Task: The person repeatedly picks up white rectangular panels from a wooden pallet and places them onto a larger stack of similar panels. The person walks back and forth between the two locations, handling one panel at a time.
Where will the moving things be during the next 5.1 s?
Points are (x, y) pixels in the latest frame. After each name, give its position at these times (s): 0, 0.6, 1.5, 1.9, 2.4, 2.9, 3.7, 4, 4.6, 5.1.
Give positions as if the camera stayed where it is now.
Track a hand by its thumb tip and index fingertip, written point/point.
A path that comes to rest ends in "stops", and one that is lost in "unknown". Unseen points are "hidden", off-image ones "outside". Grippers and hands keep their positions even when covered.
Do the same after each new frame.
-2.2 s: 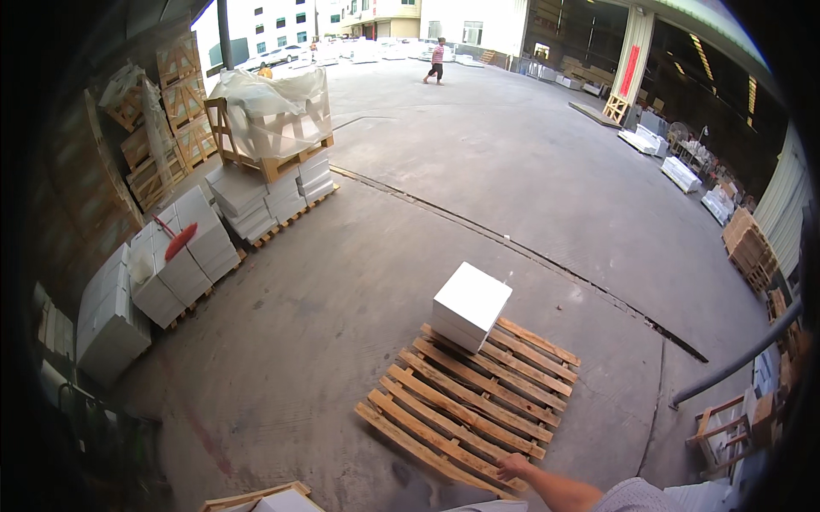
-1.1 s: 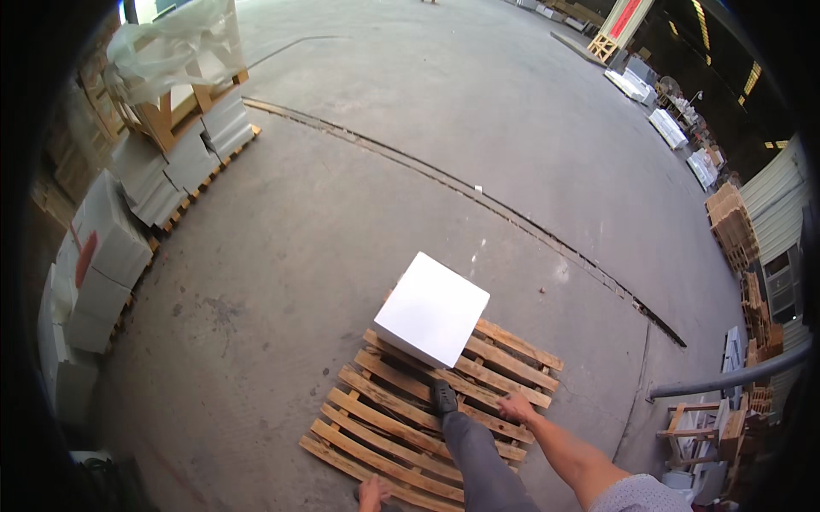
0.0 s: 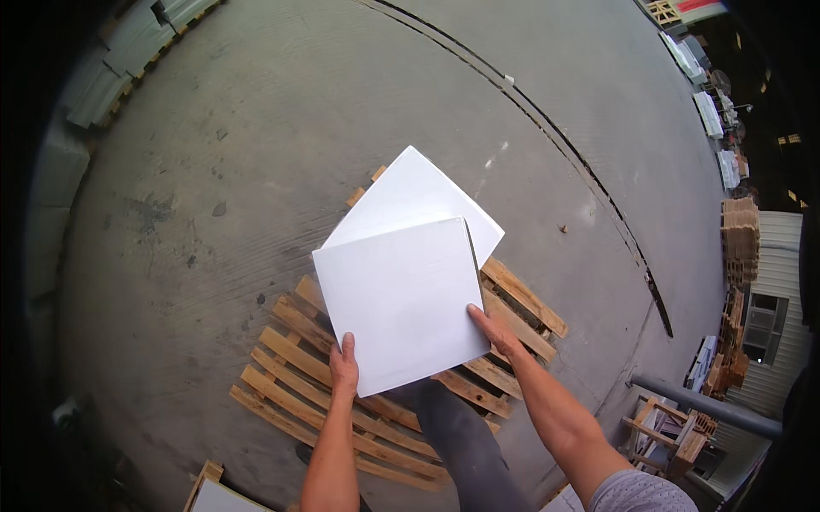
white rectangular boxed panel: (401, 305) (382, 481) outside outside outside outside outside stops
right hand: (471, 306)/(472, 313) (416, 450)/(436, 445) outside outside outside outside outside outside outside outside

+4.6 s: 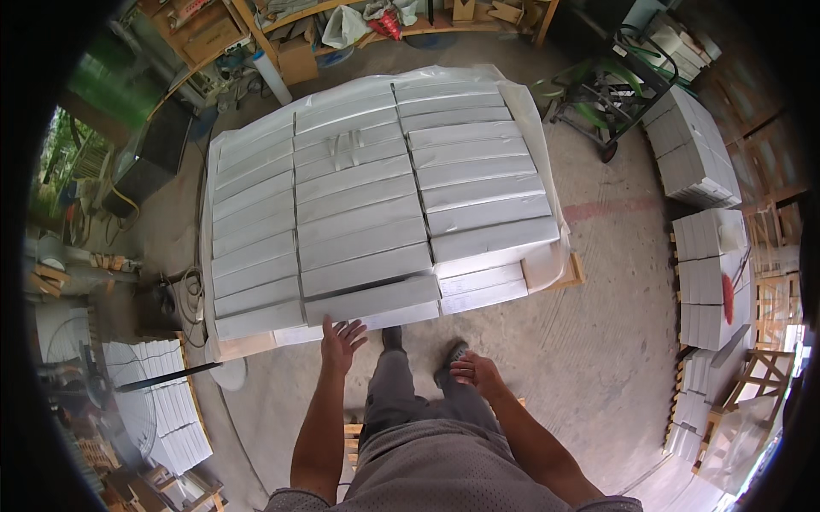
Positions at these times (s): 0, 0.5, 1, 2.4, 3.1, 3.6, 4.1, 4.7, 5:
white rectangular boxed panel: (372, 302) (370, 300) (383, 317) (433, 335) (463, 342) (459, 347) (384, 367) (377, 353) (397, 338)
left hand: (328, 318)/(349, 321) (322, 316)/(345, 322) (318, 329)/(334, 326) (396, 356)/(411, 366) (411, 316)/(423, 326) (422, 327)/(431, 337) (329, 388)/(345, 388) (345, 373)/(358, 374) (325, 344)/(342, 346)
right hand: (472, 351)/(461, 359) (427, 290)/(442, 287) (440, 320)/(445, 309) (460, 354)/(456, 365) (519, 348)/(506, 354) (515, 351)/(501, 355) (415, 327)/(414, 341) (443, 323)/(430, 337) (453, 323)/(442, 332)

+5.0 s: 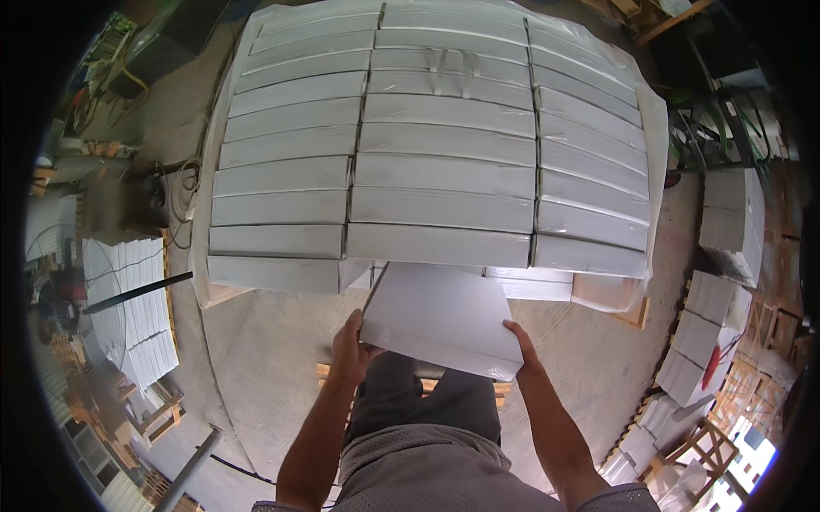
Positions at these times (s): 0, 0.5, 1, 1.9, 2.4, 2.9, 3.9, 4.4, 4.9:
white rectangular boxed panel: (439, 320) (434, 317) (434, 305) (426, 277) (423, 266) (417, 264) (435, 256) stops
left hand: (355, 316)/(372, 316) (360, 323)/(369, 324) (351, 303)/(365, 303) (374, 274)/(395, 283) (367, 264)/(382, 285) (356, 263)/(373, 282) (384, 334)/(380, 336) (394, 313)/(385, 313) (420, 323)/(407, 316)
right hand: (508, 322)/(489, 325) (504, 320)/(483, 320) (511, 287)/(491, 286) (527, 306)/(499, 305) (505, 275)/(498, 279) (507, 275)/(500, 281) (524, 382)/(512, 382) (464, 434)/(452, 432) (404, 456)/(395, 447)

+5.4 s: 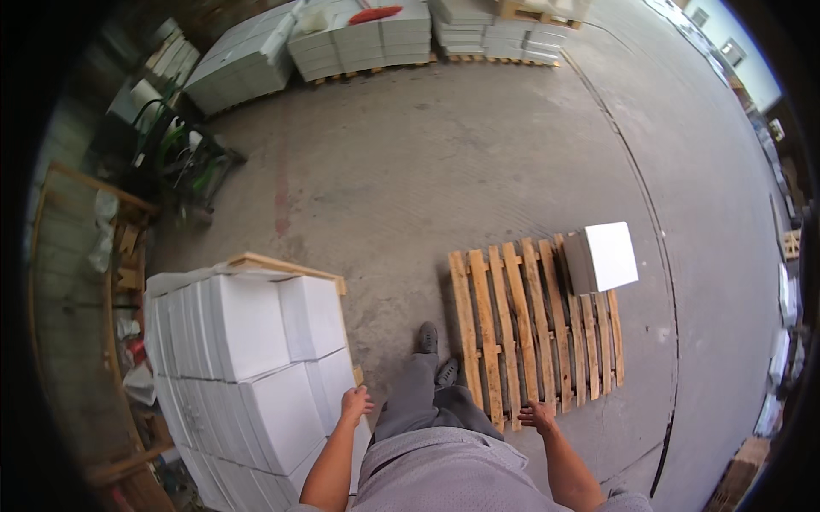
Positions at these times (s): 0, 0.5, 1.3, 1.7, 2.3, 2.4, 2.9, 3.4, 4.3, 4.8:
white rectangular boxed panel: (610, 256) (610, 256) (610, 256) (608, 251) (591, 282) (589, 287) (532, 341) (422, 362) (308, 326) (311, 317)
left hand: (364, 386)/(367, 392) (389, 323)/(387, 329) (575, 282)/(567, 292) (594, 261)/(579, 269) (573, 275)/(559, 289) (567, 283)/(555, 301) (493, 350)/(498, 364) (397, 400)/(420, 406) (305, 376)/(332, 376) (318, 365)/(341, 361)
right hand: (530, 400)/(526, 405) (559, 393)/(554, 399) (635, 299)/(636, 306) (631, 258)/(637, 266) (615, 290)/(608, 300) (613, 291)/(608, 301) (563, 320)/(569, 334) (439, 316)/(461, 312) (304, 284)/(328, 271) (299, 276)/(320, 265)

